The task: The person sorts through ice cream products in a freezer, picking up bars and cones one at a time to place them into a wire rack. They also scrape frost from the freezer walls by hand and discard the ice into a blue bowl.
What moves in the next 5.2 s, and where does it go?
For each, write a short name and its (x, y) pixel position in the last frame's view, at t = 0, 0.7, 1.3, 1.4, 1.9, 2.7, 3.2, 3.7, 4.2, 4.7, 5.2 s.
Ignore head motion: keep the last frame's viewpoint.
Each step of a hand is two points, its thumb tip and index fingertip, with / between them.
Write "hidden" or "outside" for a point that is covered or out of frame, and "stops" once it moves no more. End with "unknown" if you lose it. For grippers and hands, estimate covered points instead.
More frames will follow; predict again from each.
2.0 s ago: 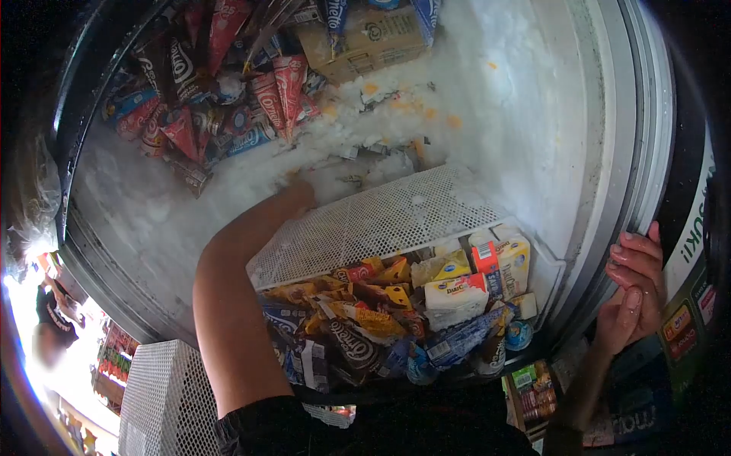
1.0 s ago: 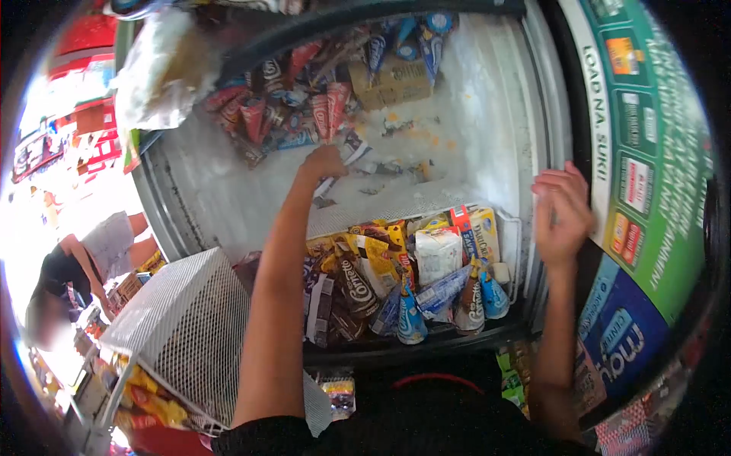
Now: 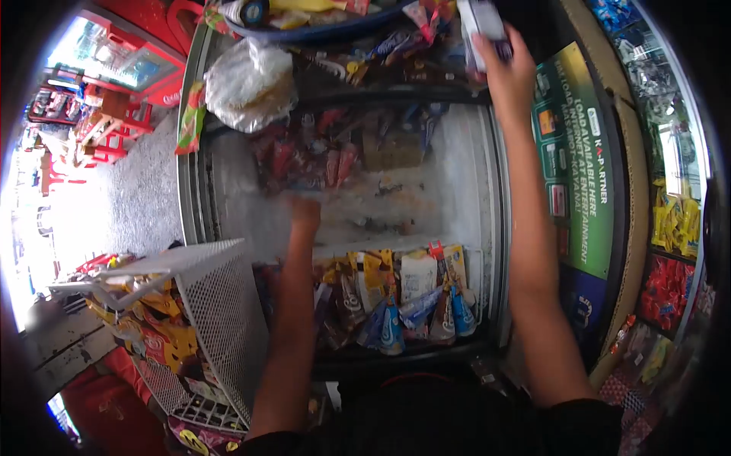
left hand: (326, 208)/(325, 192) (345, 172)/(356, 165) (345, 167)/(350, 161) (354, 161)/(355, 153) (412, 292)/(414, 270) (348, 279)/(349, 273) (343, 291)/(342, 281) (345, 283)/(347, 277) (361, 282)/(360, 274) (362, 281)/(361, 275) (372, 303)/(366, 293)
right hand: (476, 35)/(488, 24) (382, 204)/(374, 178) (394, 168)/(395, 165) (383, 176)/(385, 164) (398, 213)/(398, 208) (363, 232)/(364, 231) (367, 227)/(362, 223) (354, 228)/(355, 226) (363, 237)/(362, 232) (373, 248)/(366, 243) (365, 226)/(357, 224)

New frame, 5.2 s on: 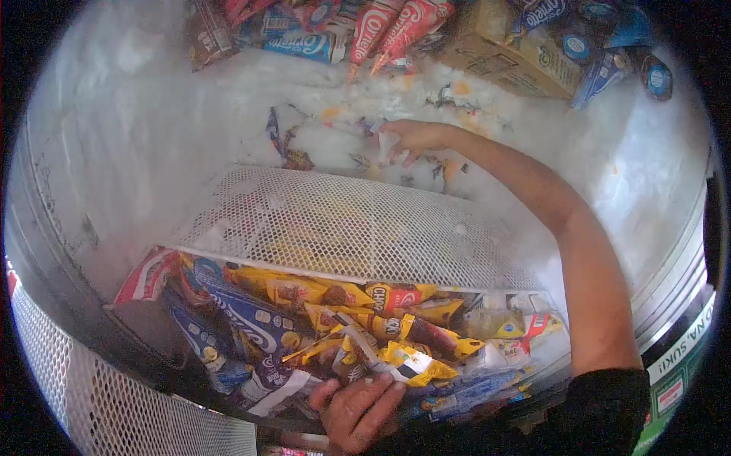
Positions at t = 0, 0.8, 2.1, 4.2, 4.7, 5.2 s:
white chunk of frost: (388, 145) (376, 121) hidden hidden hidden hidden
left hand: (398, 409)/(392, 388) (389, 403)/(402, 399) outside unknown
right hand: (392, 153)/(377, 139) (371, 128)/(356, 105) unknown

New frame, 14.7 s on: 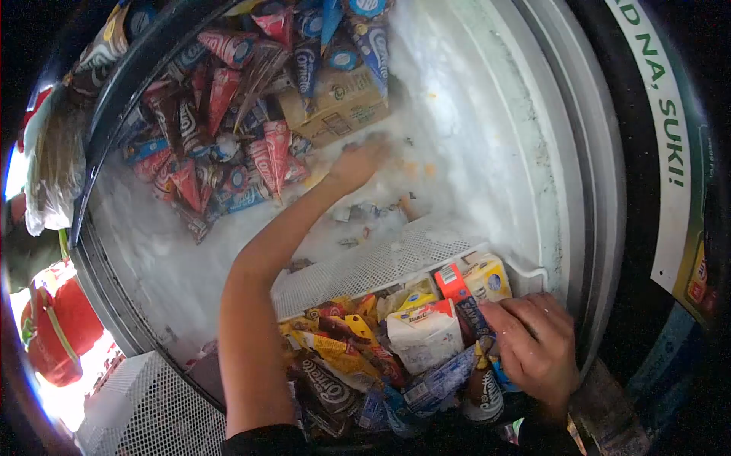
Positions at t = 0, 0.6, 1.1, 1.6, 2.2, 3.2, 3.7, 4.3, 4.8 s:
left hand: (373, 169)/(389, 152) (385, 204)/(400, 194) (349, 229)/(362, 224) (395, 202)/(404, 195) (400, 204)/(409, 180) (355, 226)/(370, 220) (356, 201)/(358, 200) (371, 210)/(372, 207) (387, 209)/(386, 205)
right hand: (502, 333)/(491, 305) (498, 327)/(486, 298) (494, 324)/(483, 295) (493, 321)/(480, 291) (492, 320)/(477, 290) (492, 325)/(477, 292) (493, 321)/(479, 291) (493, 322)/(480, 292) (485, 317)/(473, 288)

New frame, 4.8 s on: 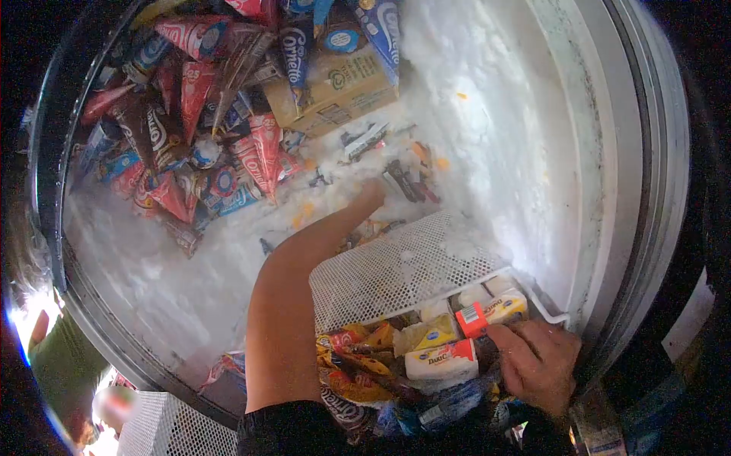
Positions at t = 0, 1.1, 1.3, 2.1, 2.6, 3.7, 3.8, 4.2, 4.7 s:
green and red wrapped ice pop: hidden (348, 195) (345, 255) (107, 262) hidden hidden hidden hidden hidden
left hand: (390, 195)/(388, 191) (335, 290)/(310, 276) outside/(313, 432) (184, 334)/(182, 308) (120, 351)/(119, 326) (239, 278)/(295, 236) (270, 268)/(300, 247) outside/(211, 445) unknown
right hand: (503, 356)/(495, 331) (503, 378)/(510, 335) (392, 429)/(420, 264) unknown

